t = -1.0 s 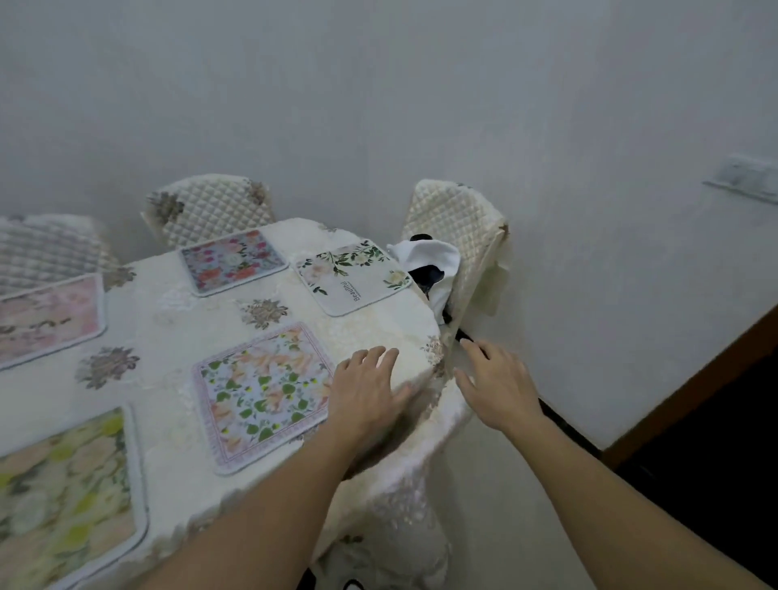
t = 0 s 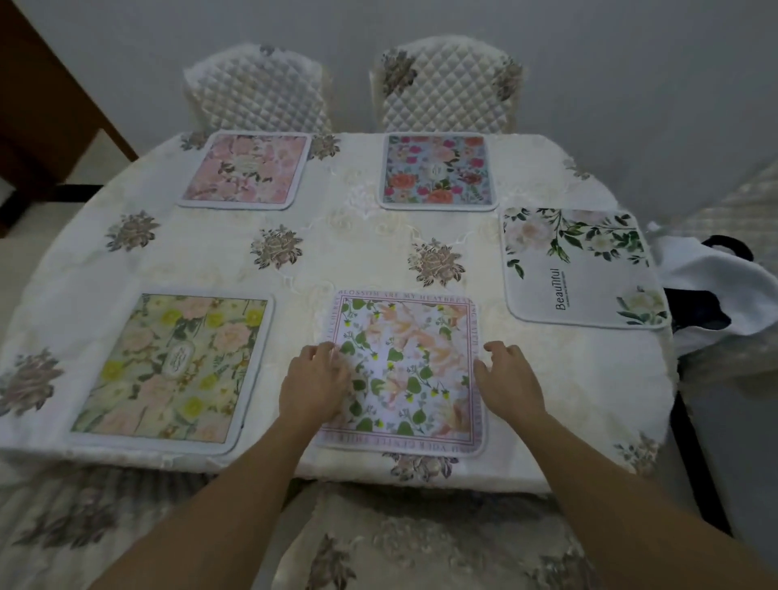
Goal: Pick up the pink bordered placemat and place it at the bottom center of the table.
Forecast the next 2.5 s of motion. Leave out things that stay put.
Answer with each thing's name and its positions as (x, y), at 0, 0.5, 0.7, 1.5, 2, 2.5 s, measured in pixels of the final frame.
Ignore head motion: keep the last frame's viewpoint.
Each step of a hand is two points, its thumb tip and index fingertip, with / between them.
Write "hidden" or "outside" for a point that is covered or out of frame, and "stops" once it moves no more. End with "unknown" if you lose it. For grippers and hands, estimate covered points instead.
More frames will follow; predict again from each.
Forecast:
pink bordered floral placemat: (402, 367) (408, 371) (422, 371) (438, 380) stops
left hand: (343, 363)/(334, 352) (329, 349)/(329, 368) (341, 346)/(343, 363) (355, 359)/(353, 360) (383, 362)/(377, 338) (405, 376)/(390, 338)
right hand: (480, 361)/(488, 348) (474, 355)/(480, 364) (493, 356)/(492, 365) (512, 372)/(516, 373) (480, 372)/(489, 348) (464, 380)/(490, 343)

